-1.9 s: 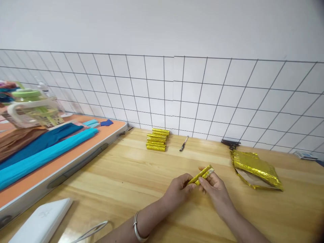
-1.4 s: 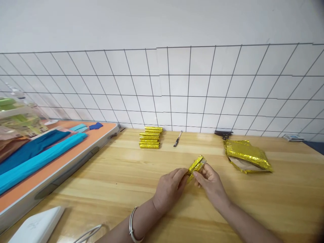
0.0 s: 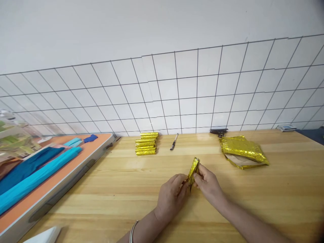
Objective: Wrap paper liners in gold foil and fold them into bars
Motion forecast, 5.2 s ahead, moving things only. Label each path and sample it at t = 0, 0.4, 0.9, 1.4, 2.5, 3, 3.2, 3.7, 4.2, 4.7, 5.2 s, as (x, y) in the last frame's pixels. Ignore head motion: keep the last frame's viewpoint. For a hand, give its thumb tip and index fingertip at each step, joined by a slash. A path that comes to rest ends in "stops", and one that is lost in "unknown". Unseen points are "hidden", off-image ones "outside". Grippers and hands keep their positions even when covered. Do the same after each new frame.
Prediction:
folded gold foil bar: (193, 173) (192, 173) (190, 179) (190, 184) (187, 182) (189, 188) (189, 185) (186, 181) (186, 182) (186, 180) (186, 177)
left hand: (186, 184)/(190, 182) (187, 184)/(190, 182) (183, 178)/(183, 168) (181, 176)/(182, 175) (183, 177)/(180, 178) (183, 179)/(183, 180) (183, 179)/(184, 180) (183, 177)/(181, 178) (182, 176)/(180, 178) (178, 172)/(177, 173) (179, 178)/(180, 172)
right hand: (194, 174)/(190, 166) (194, 175)/(189, 167) (195, 176)/(188, 170) (194, 177)/(190, 176) (193, 180)/(187, 174) (194, 180)/(189, 175) (194, 181)/(188, 176) (193, 181)/(187, 173) (193, 180)/(186, 174) (189, 185)/(185, 174) (192, 178)/(187, 169)

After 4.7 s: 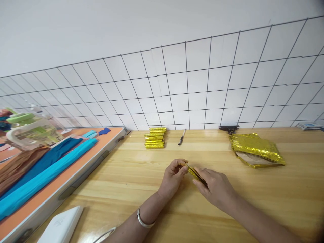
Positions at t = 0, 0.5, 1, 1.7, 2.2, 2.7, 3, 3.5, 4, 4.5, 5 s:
folded gold foil bar: (195, 175) (196, 172) (195, 160) (197, 166) stops
left hand: (188, 167)/(187, 168) (189, 173)/(190, 167) (184, 166)/(185, 161) (191, 171)/(190, 175) (191, 170)/(189, 175) (190, 168)/(188, 174) (190, 169)/(188, 174) (191, 169)/(188, 174) (191, 170)/(190, 172) (193, 173)/(195, 167) (192, 170)/(194, 166)
right hand: (198, 180)/(194, 169) (202, 174)/(197, 165) (208, 161)/(212, 158) (205, 164)/(205, 162) (207, 163)/(206, 162) (206, 164)/(206, 164) (206, 164)/(205, 164) stops

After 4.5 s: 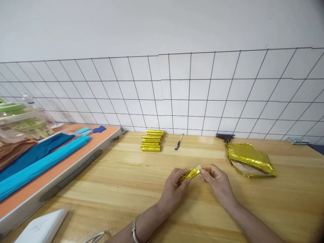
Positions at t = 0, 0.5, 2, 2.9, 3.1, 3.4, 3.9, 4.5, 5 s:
folded gold foil bar: (192, 173) (193, 173) (193, 174) (196, 181) (195, 183) (195, 184) (193, 183) (195, 181) (192, 177)
left hand: (190, 180)/(192, 174) (188, 176)/(191, 173) (189, 179)/(191, 174) (194, 192)/(197, 182) (196, 193)/(200, 187) (195, 193)/(199, 188) (190, 189)/(193, 181) (190, 186)/(195, 178) (185, 178)/(187, 171)
right hand: (202, 171)/(201, 171) (204, 170)/(201, 169) (203, 173)/(200, 165) (197, 186)/(193, 179) (195, 189)/(192, 181) (196, 189)/(194, 185) (197, 188)/(196, 183) (198, 185)/(195, 178) (200, 178)/(198, 175)

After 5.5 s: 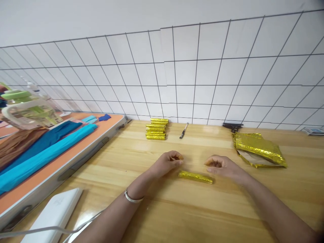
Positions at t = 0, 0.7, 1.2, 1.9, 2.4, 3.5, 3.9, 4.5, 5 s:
folded gold foil bar: (195, 178) (194, 172) (194, 171) (194, 170) (194, 170) (193, 168) stops
left hand: (183, 162)/(183, 160) (183, 177)/(186, 171) (184, 173)/(183, 170) (182, 172)/(182, 170) (182, 172)/(183, 168) (184, 171)/(187, 164) (187, 171)/(185, 164) (187, 165)/(183, 159) (185, 170)/(185, 163)
right hand: (208, 169)/(207, 166) (205, 175)/(204, 173) (204, 175)/(204, 172) (204, 173)/(201, 170) (203, 173)/(200, 170) (204, 171)/(202, 167) (207, 168)/(205, 165) (204, 170)/(203, 165) (202, 172)/(200, 164)

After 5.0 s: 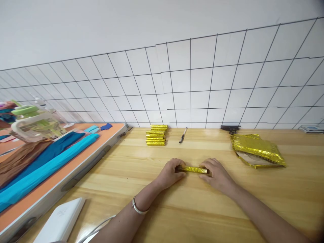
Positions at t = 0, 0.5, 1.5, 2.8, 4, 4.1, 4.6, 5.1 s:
folded gold foil bar: (193, 169) (191, 169) (176, 159) (151, 122) (159, 127) stops
left hand: (185, 174)/(184, 168) (180, 165)/(179, 165) (170, 162)/(172, 159) (152, 125)/(153, 121) (190, 136)/(191, 136) (195, 141)/(196, 140) (206, 153)/(207, 153) (205, 155)/(206, 154)
right hand: (202, 175)/(200, 168) (205, 168)/(202, 169) (202, 173)/(199, 166) (201, 171)/(199, 171) (247, 142)/(242, 139) (253, 145)/(252, 137) (259, 152)/(257, 148) (262, 151)/(261, 151)

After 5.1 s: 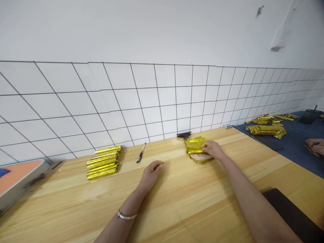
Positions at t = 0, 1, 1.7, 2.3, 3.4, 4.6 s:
paper-backed gold foil sheet: (197, 144) (171, 167) (171, 168) (173, 177) (159, 191) (164, 181)
left hand: (162, 166)/(164, 165) (160, 161)/(159, 163) (157, 166)/(159, 163) (170, 177)/(173, 168) (144, 211)/(155, 196) (155, 182)/(149, 186)
right hand: (204, 148)/(203, 148) (179, 155)/(176, 156) (179, 162)/(180, 162) (176, 165)/(171, 159) (178, 202)/(164, 185) (176, 181)/(177, 181)

